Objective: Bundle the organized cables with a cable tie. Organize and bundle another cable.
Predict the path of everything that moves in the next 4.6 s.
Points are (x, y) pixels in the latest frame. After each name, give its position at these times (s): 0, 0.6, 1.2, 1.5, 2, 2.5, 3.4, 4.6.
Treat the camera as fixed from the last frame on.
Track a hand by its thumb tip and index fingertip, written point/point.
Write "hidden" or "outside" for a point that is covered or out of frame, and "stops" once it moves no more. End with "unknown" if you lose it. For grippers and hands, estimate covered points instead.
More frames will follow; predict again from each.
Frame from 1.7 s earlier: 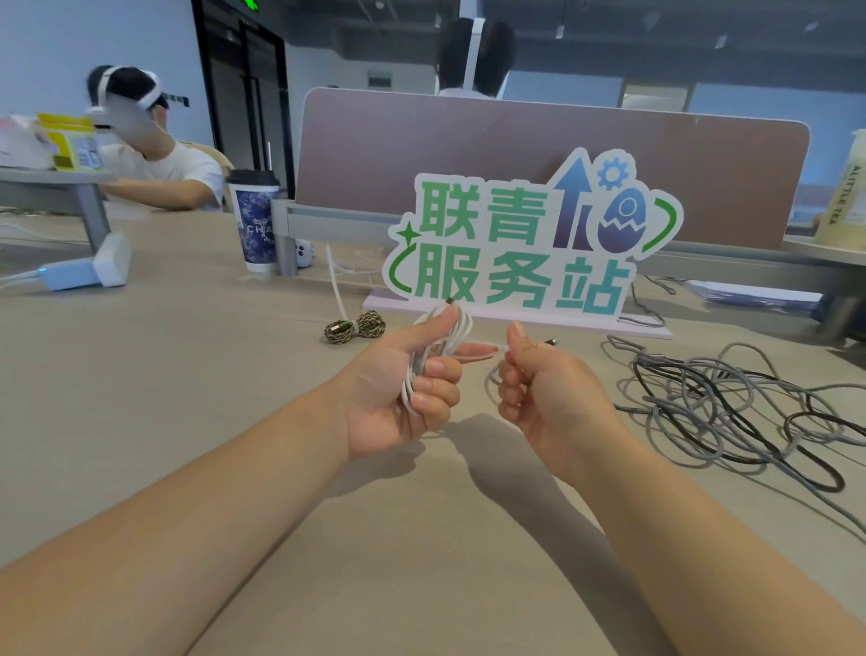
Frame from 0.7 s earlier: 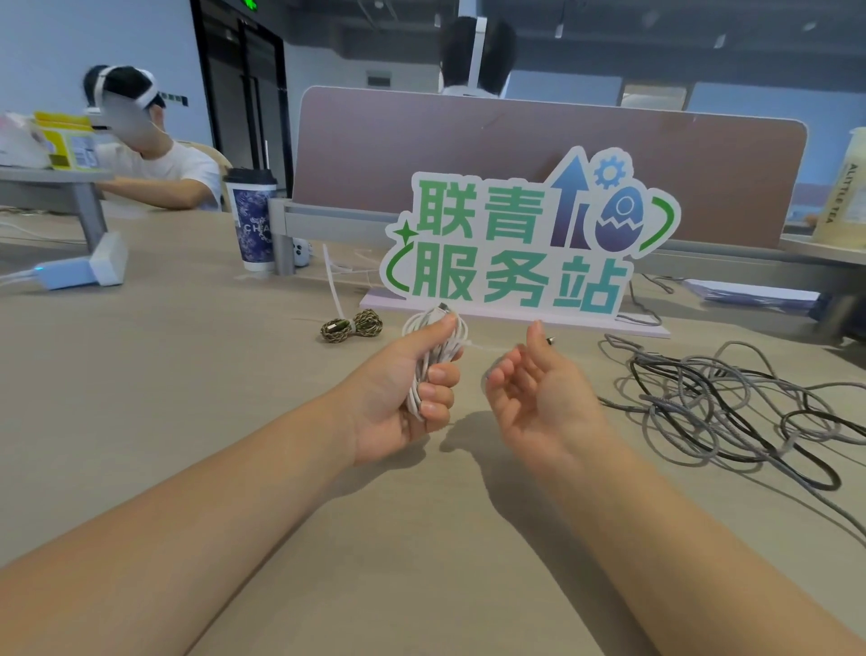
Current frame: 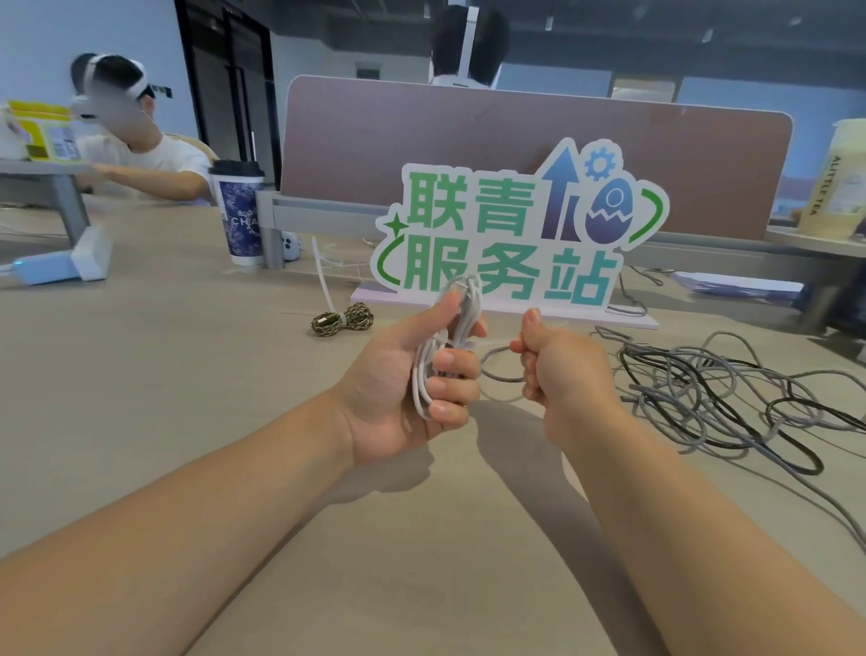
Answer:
white coiled cable with zip tie: (444, 346) (457, 366) (480, 378) (495, 374) (438, 349) (387, 374) (339, 336) (348, 338)
long gray cable: (710, 392) (710, 392) (710, 392) (710, 392) (710, 392) (710, 392) (710, 392) (661, 402)
left hand: (469, 295)/(484, 335) (487, 342)/(492, 365) (505, 340)/(508, 372) (525, 338)/(526, 366) (453, 360)/(455, 349) (392, 372)/(392, 368) (313, 322)/(329, 303) (469, 388)/(473, 352)
right hand: (522, 305)/(508, 344) (547, 337)/(533, 373) (543, 334)/(535, 375) (549, 322)/(542, 365) (460, 325)/(456, 289) (396, 384)/(391, 390) (433, 330)/(446, 319) (525, 390)/(535, 419)

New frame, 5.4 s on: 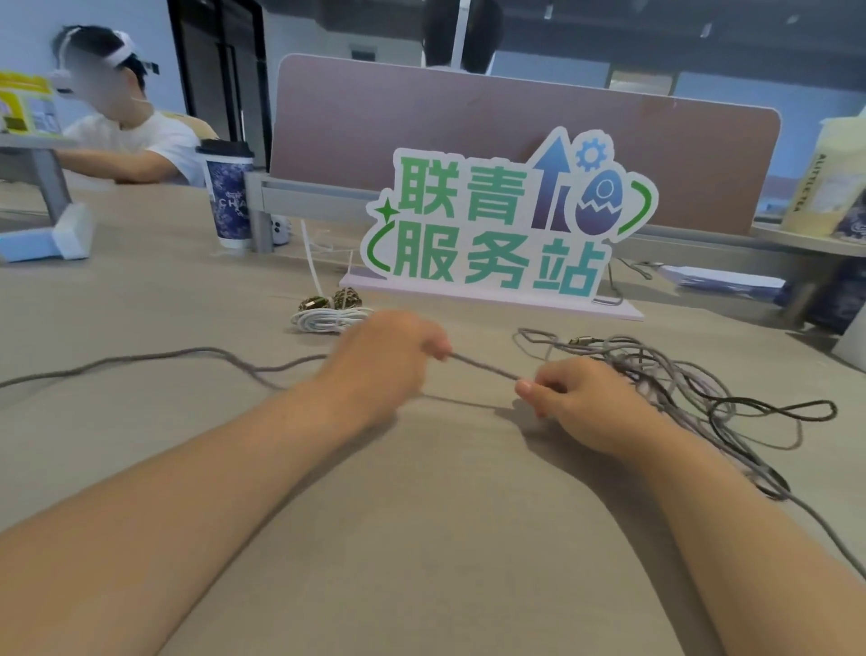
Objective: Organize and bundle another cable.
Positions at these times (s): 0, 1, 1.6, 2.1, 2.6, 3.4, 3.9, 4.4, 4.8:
long gray cable: (541, 385) (509, 385) (515, 363) (515, 331) (512, 401) (470, 327) (487, 375) (501, 374) (496, 345)
black USB cable: (690, 399) (690, 399) (690, 399) (720, 363) (616, 359) (622, 312) (613, 332) (606, 347) (594, 345)
left hand: (419, 338)/(444, 341) (501, 384)/(504, 368) (463, 343)/(461, 342) (364, 275)/(365, 307) (514, 381)/(478, 416) (406, 288)/(385, 324) (447, 316)/(447, 278) (534, 382)/(493, 399) (456, 324)/(464, 354)
right hand: (516, 377)/(539, 413) (496, 391)/(514, 418) (524, 373)/(521, 393) (592, 356)/(609, 376) (509, 372)/(504, 374) (559, 330)/(582, 346) (527, 329)/(537, 358) (504, 339)/(535, 371) (513, 349)/(526, 368)

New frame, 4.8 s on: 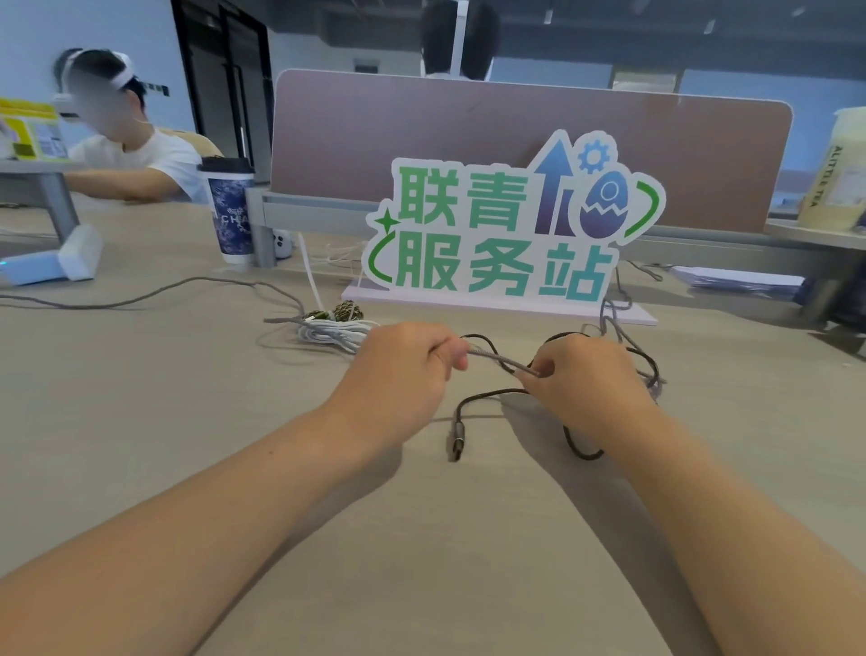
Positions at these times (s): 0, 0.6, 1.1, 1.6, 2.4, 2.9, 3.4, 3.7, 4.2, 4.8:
long gray cable: (498, 358) (483, 306) (487, 368) (493, 312) (473, 394) (485, 353) (489, 305) (477, 362) (527, 422) (519, 331)
black USB cable: (602, 354) (595, 332) (556, 350) (566, 317) (554, 341) (617, 344) (601, 349) (569, 350) (612, 361) (664, 386)
left hand: (455, 338)/(464, 369) (348, 267)/(371, 297) (409, 312)/(432, 294) (441, 291)/(443, 323) (442, 352)/(437, 348) (437, 322)/(451, 348) (375, 270)/(392, 301) (414, 347)/(408, 369) (508, 429)/(519, 441) (414, 315)/(425, 337)
right hand: (517, 361)/(531, 380) (592, 319)/(599, 309) (572, 336)/(554, 330) (539, 317)/(572, 338) (563, 367)/(587, 281) (522, 344)/(508, 355) (620, 293)/(614, 322) (568, 308)/(566, 343) (502, 350)/(513, 367) (744, 333)/(732, 353)

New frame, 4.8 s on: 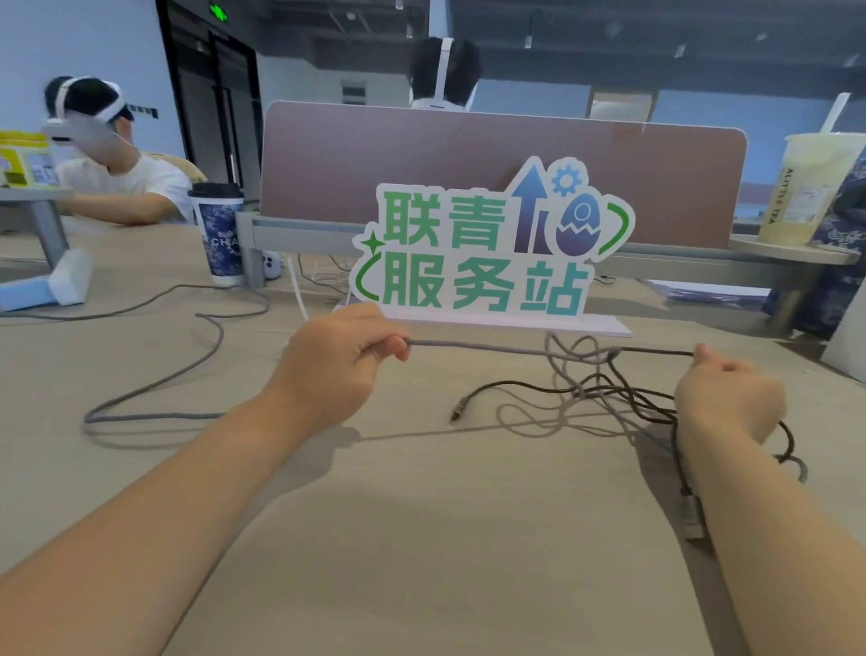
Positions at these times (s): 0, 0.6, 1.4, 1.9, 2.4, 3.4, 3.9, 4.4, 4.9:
long gray cable: (494, 348) (480, 413) (455, 381) (474, 392) (475, 406) (450, 372) (428, 311) (431, 353) (440, 355)
black USB cable: (636, 395) (637, 412) (676, 386) (629, 380) (622, 377) (561, 396) (539, 386) (530, 396) (528, 373)
left hand: (396, 335)/(407, 355) (450, 396)/(467, 381) (395, 368)/(404, 374) (457, 408)/(464, 394) (468, 392)/(444, 421) (413, 346)/(438, 353) (360, 280)/(365, 270) (375, 372)/(407, 339) (434, 371)/(437, 372)
right hand: (704, 344)/(695, 362) (518, 368)/(505, 342) (612, 363)/(619, 377) (487, 396)/(490, 377) (483, 386)/(469, 385) (619, 344)/(613, 320) (555, 363)/(535, 367) (541, 355)/(564, 394) (529, 385)/(533, 369)

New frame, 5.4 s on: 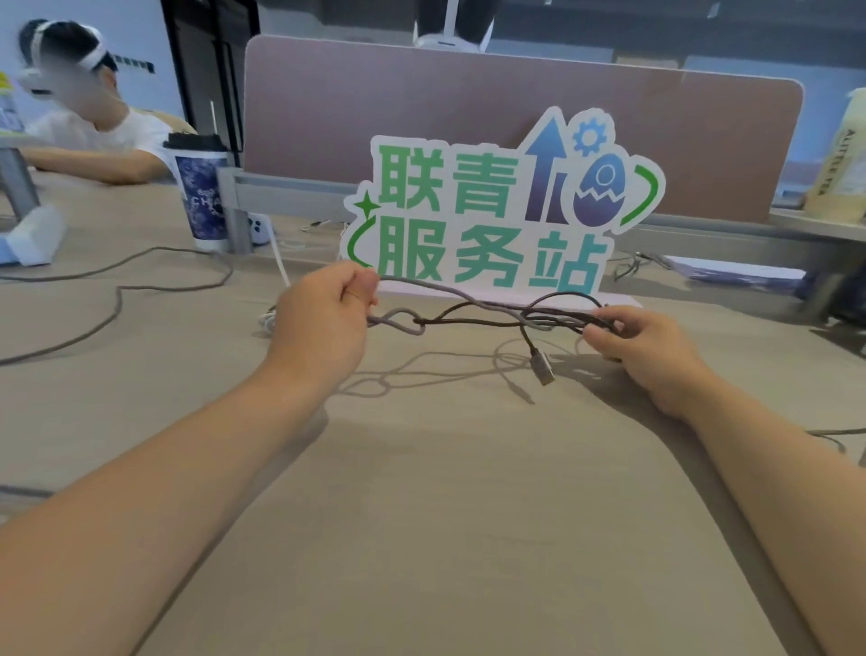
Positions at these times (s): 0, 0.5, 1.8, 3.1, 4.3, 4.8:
long gray cable: (419, 287) (382, 317) (393, 326) (487, 357) (476, 339) (460, 425)
black USB cable: (555, 318) (690, 338) (721, 365) (816, 358) stops
left hand: (362, 262)/(372, 297) (268, 274)/(298, 297) (353, 238)/(328, 292) (448, 358)/(446, 352) (426, 328)/(425, 361) (422, 324)/(395, 362)
right hand: (582, 329)/(579, 318) (703, 344)/(715, 355) (512, 360)/(503, 370) (698, 315)/(671, 327) (548, 342)/(546, 346) (629, 372)/(617, 298)

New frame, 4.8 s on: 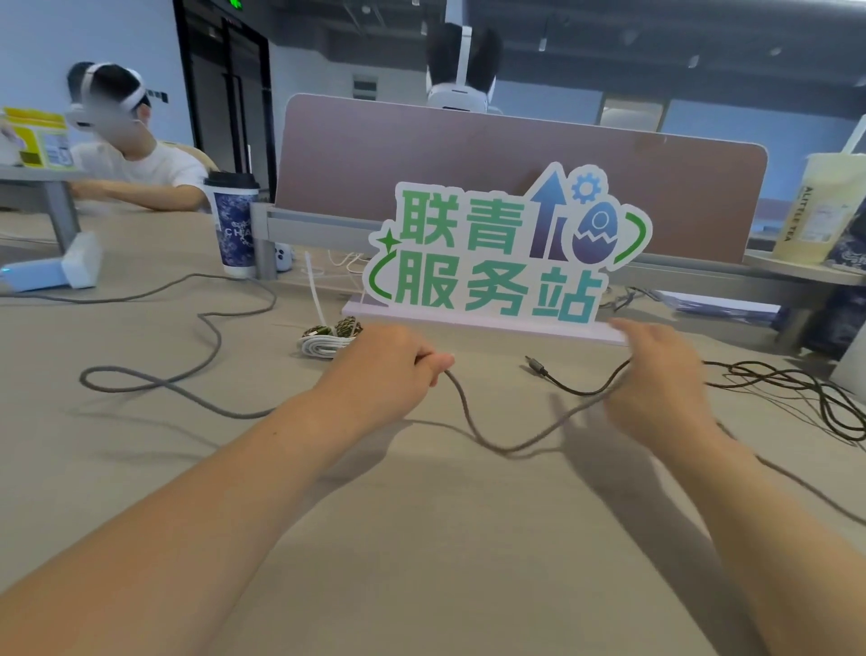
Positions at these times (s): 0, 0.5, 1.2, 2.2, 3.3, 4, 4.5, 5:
long gray cable: (480, 436) (434, 428) (485, 408) (471, 360) (508, 339) (494, 353) (517, 370) (544, 351)
left hand: (451, 348)/(427, 380) (424, 327)/(402, 366) (459, 331)/(463, 361) (464, 336)/(441, 384) (442, 318)/(418, 363) (459, 343)/(439, 381) (446, 345)/(430, 383) (441, 336)/(415, 374)
right hand: (624, 392)/(613, 329) (513, 470)/(463, 359) (500, 358)/(509, 333) (484, 356)/(481, 380) (648, 333)/(646, 372) (530, 352)/(533, 377) (665, 401)/(669, 369) (688, 362)/(676, 377)

